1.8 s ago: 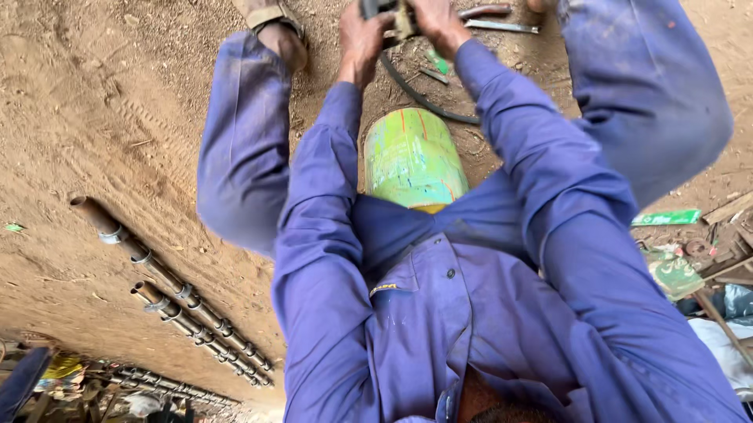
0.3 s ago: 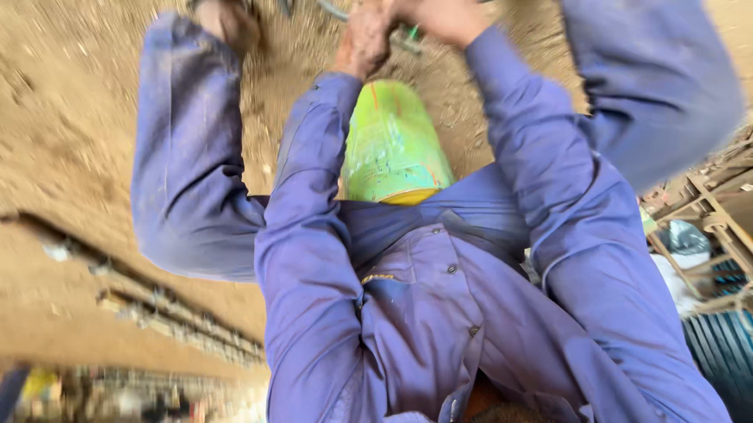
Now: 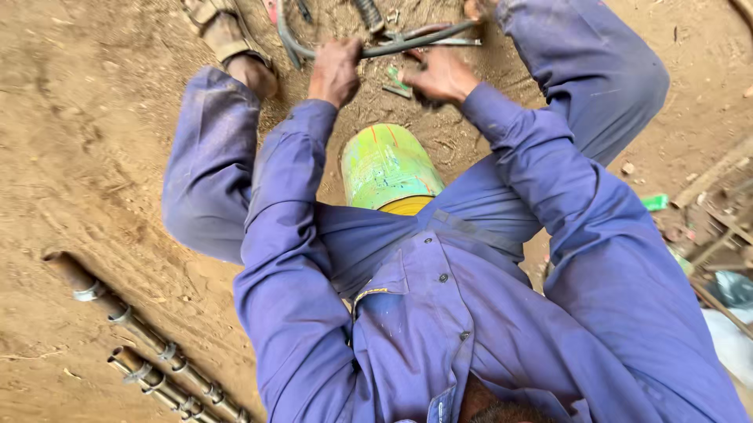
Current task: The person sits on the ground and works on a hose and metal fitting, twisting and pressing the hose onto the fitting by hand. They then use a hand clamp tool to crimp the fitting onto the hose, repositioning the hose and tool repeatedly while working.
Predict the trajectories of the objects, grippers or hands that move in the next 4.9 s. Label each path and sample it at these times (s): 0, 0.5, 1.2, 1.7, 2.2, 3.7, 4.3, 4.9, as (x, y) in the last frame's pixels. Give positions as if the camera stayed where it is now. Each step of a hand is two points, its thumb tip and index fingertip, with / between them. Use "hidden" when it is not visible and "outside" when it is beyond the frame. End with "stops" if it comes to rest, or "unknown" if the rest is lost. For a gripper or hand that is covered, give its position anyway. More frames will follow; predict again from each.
grey hose-like cable with copper strands: (382, 49) (405, 30) outside outside outside outside outside outside
left hand: (350, 50)/(358, 46) (376, 66)/(376, 51) outside outside outside outside (349, 49)/(341, 42) (362, 30)/(356, 4)
right hand: (397, 78)/(408, 56) outside (352, 15)/(349, 2) outside (356, 12)/outside (363, 11)/outside (383, 57)/(372, 34) (380, 51)/(381, 22)

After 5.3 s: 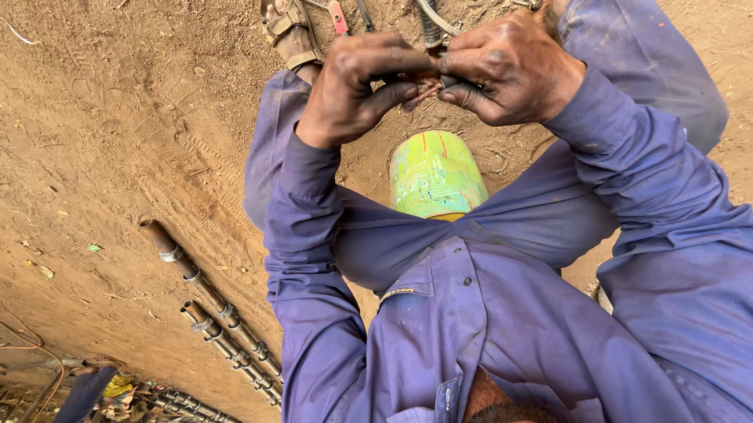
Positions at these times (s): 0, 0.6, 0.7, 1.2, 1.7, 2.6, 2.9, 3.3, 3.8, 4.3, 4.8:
grey hose-like cable with copper strands: (440, 22) (422, 26) (420, 27) (429, 21) (424, 37) (433, 38) (420, 56) (436, 38) (409, 45) (436, 43) (436, 44)
left hand: (414, 89)/(427, 65) (426, 71)/(426, 54) (427, 71)/(430, 55) (424, 71)/(433, 71) (441, 68)/(430, 60) (444, 94)/(432, 89) (430, 93)/(423, 68) (418, 59)/(427, 101) (432, 97)/(439, 52) (447, 98)/(438, 105) (427, 80)/(420, 53)
right hand: (442, 97)/(448, 77) (426, 76)/(439, 53) (436, 68)/(446, 53) (450, 54)/(461, 48) (449, 54)/(466, 70) (453, 94)/(461, 92) (453, 91)/(461, 108) (451, 93)/(468, 87) (462, 83)/(456, 90) (455, 101)/(473, 89) (457, 88)/(464, 91)

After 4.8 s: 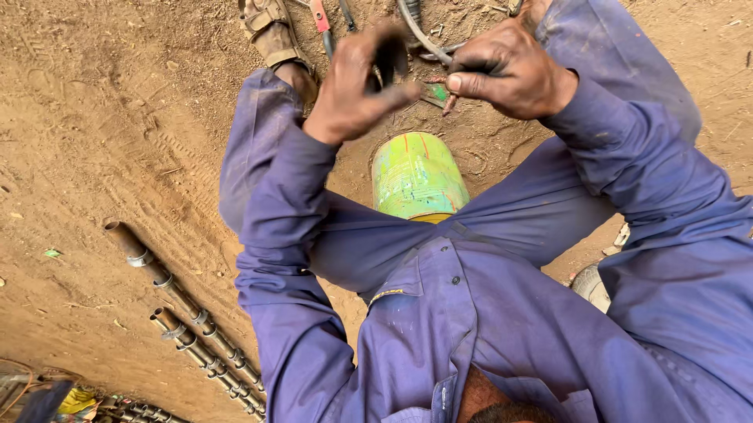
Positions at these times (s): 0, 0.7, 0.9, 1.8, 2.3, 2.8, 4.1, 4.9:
grey hose-like cable with copper strands: (428, 43) (422, 41) (421, 42) (422, 44) (413, 51) (441, 93) hidden (435, 72)
red and black clamp tool: (324, 26) (324, 26) (324, 26) (324, 26) (324, 26) (324, 26) hidden (338, 39)
left hand: (420, 79)/(413, 52) (403, 53)/(413, 67) (401, 48)/(420, 84) (411, 50)/(420, 80) (428, 100)/(437, 75) (404, 74)/(407, 37) (328, 55)/(316, 52) (344, 25)/(332, 25)
right hand: (449, 89)/(454, 92) (457, 75)/(460, 80) (457, 77)/(455, 80) (452, 77)/(455, 88) (454, 85)/(455, 102) (442, 91)/(434, 64) unknown

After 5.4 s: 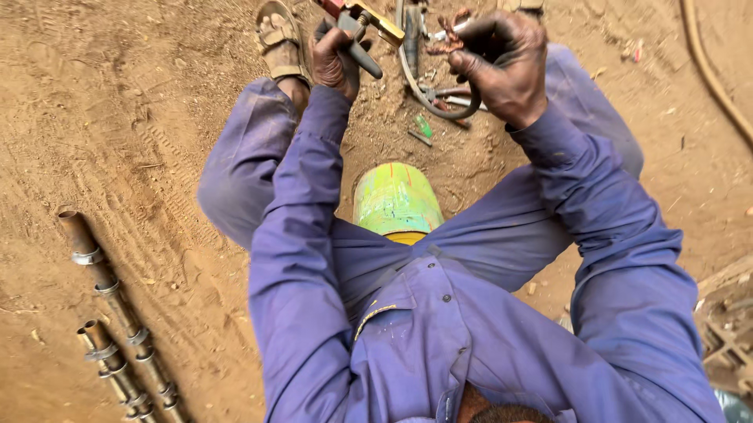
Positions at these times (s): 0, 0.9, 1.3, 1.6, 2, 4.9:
red and black clamp tool: (353, 26) (410, 12) (428, 21) (432, 34) (452, 42) hidden
left hand: (345, 20)/(341, 13) outside/(379, 17) (406, 5)/(396, 16) (414, 12)/(407, 11) (429, 22)/(426, 23) unknown
right hand: (449, 53)/(461, 40) (437, 39)/(451, 32) (440, 39)/(461, 39) (438, 52)/(458, 51) (443, 40)/(451, 40) unknown

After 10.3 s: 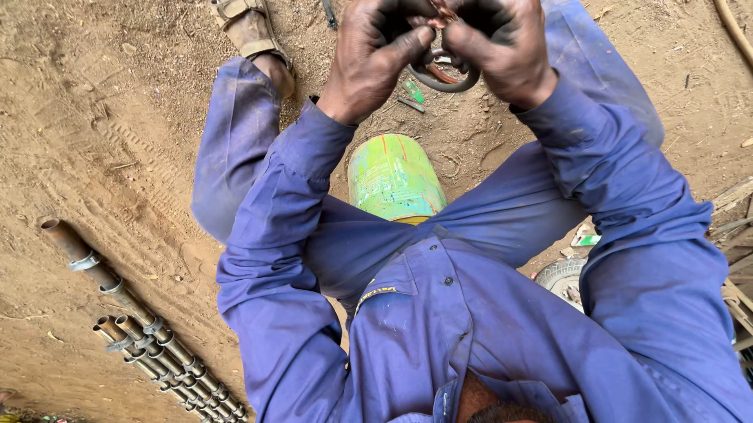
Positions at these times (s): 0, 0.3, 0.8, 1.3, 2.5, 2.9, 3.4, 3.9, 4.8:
grey hose-like cable with copper strands: (445, 86) (446, 87) (457, 107) (452, 98) (462, 95) (465, 91) (460, 66) (462, 76) (459, 68)
left hand: (430, 29)/(431, 19) (429, 38)/(423, 54) (430, 62)/(430, 36) (436, 44)/(441, 70) (439, 48)/(441, 62) (424, 71)/(432, 42) (433, 84)/(427, 66) (435, 61)/(431, 17) (439, 57)/(432, 46)
right hand: (459, 23)/(446, 25) (444, 29)/(445, 39) (451, 35)/(448, 50) (469, 24)/(452, 32) (454, 33)/(455, 35) (457, 39)/(462, 43) (458, 42)/(462, 42) (457, 17)/(459, 19) (455, 35)/(457, 31)

